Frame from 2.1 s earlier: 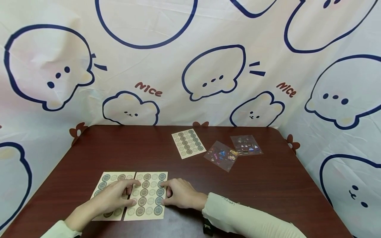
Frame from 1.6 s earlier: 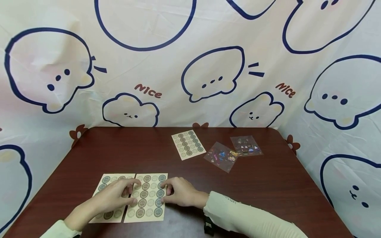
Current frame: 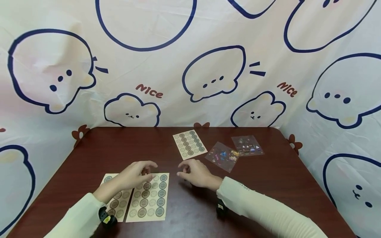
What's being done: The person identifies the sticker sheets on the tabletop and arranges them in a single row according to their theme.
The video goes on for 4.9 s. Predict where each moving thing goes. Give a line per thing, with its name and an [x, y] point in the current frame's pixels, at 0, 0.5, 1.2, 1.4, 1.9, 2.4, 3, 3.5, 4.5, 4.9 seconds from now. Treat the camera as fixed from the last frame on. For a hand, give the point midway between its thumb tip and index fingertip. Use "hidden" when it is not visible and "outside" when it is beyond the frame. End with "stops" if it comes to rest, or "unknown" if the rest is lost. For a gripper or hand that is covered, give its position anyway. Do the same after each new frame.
left hand: [153, 171] [157, 165] [158, 157] [159, 156] [165, 153] [166, 150] [169, 147] [171, 145] [177, 147] [174, 149]
right hand: [174, 171] [179, 165] [187, 156] [188, 154] [190, 149] [191, 147] [193, 144] [194, 142] [194, 143] [191, 146]

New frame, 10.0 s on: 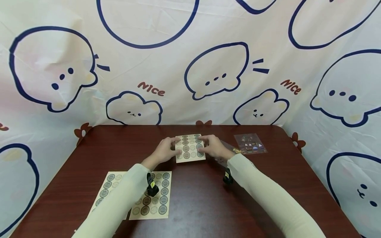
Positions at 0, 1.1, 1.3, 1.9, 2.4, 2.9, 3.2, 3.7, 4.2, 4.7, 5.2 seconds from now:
cream sheet of round stickers: [190, 148] [191, 152] [191, 153] [192, 157] [192, 160] [193, 163] [194, 166] [193, 171] [194, 179] [194, 185] [193, 187]
left hand: [177, 145] [178, 149] [178, 150] [179, 154] [179, 157] [179, 160] [179, 162] [179, 167] [179, 175] [179, 180] [178, 181]
right hand: [194, 143] [195, 147] [196, 149] [197, 152] [197, 156] [198, 158] [198, 161] [199, 167] [199, 176] [200, 181] [200, 184]

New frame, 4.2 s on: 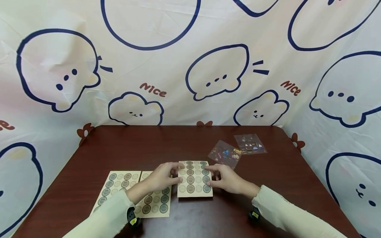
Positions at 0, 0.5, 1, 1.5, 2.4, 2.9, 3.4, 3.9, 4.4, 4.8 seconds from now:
cream sheet of round stickers: [195, 178] [194, 185] [193, 186] [194, 190] stops
left hand: [180, 174] [180, 179] [179, 181] [178, 183] [178, 187] [178, 188] [178, 191] [177, 191] [177, 190] [178, 187]
right hand: [200, 176] [201, 180] [201, 183] [201, 185] [199, 187] stops

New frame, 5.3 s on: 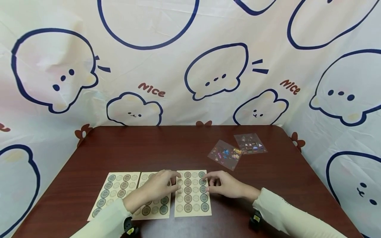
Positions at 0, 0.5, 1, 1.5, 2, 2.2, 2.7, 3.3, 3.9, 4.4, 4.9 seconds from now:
clear sheet of colorful stickers: [225, 155] [225, 155] [225, 155] [225, 155] [225, 155] [225, 155] [225, 155] [225, 155] [225, 155] [224, 155] [217, 152]
left hand: [177, 181] [178, 175] [179, 171] [182, 165] [186, 162] [188, 161] [191, 158] [197, 155] [202, 156] [206, 156] [203, 153]
right hand: [200, 184] [204, 175] [207, 169] [211, 163] [216, 157] [218, 155] [221, 153] [224, 148] [227, 148] [225, 149] [221, 151]

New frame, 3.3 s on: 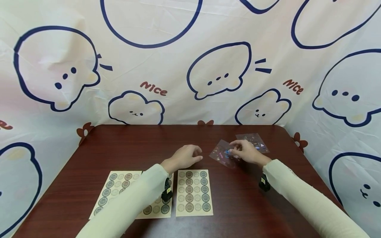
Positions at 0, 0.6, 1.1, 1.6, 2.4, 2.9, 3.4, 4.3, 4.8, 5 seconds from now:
clear sheet of colorful stickers: [226, 154] [226, 154] [226, 154] [219, 152] [215, 152] stops
left hand: [198, 154] [204, 155] [207, 156] [205, 153] [201, 150] stops

